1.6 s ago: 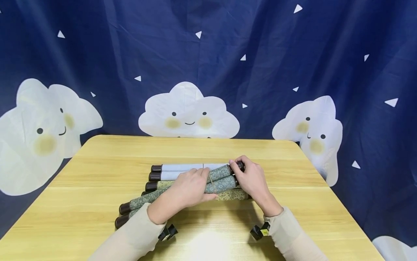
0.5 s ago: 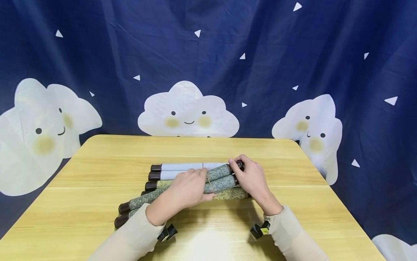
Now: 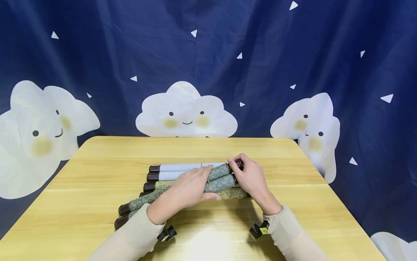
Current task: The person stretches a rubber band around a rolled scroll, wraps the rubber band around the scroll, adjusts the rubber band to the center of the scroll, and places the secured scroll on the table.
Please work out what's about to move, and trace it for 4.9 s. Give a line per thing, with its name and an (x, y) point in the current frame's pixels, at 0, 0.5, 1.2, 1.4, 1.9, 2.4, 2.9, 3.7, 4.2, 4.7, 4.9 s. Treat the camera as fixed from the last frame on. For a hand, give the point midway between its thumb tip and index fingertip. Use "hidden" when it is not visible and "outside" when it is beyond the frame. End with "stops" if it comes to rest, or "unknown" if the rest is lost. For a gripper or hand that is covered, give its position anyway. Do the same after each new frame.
left hand: (214, 182) (210, 183) (211, 183) (214, 182) (209, 185) (208, 185) (208, 185) (205, 187) (213, 182) (209, 183) (208, 184)

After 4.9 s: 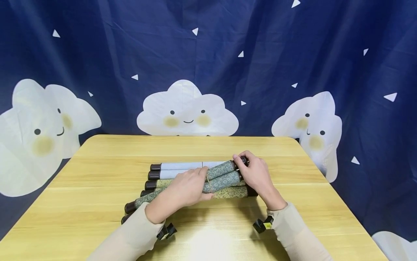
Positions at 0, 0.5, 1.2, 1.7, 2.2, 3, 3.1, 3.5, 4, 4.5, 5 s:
green patterned rolled scroll: (189, 190) (191, 190) (193, 188) (195, 188) (195, 188) (197, 188) (197, 187) (198, 187) (198, 187) (198, 189) (202, 190)
thin yellow rubber band: (208, 181) (207, 181) (205, 180) (204, 181) (204, 180) (202, 183) (202, 183) (201, 184) (200, 185) (199, 188) (203, 190)
left hand: (209, 183) (214, 182) (207, 183) (210, 182) (207, 185) (213, 180) (211, 181) (201, 185) (204, 184) (193, 190) (185, 196)
right hand: (234, 158) (236, 157) (237, 156) (238, 156) (238, 156) (240, 154) (240, 155) (241, 155) (241, 155) (241, 157) (246, 163)

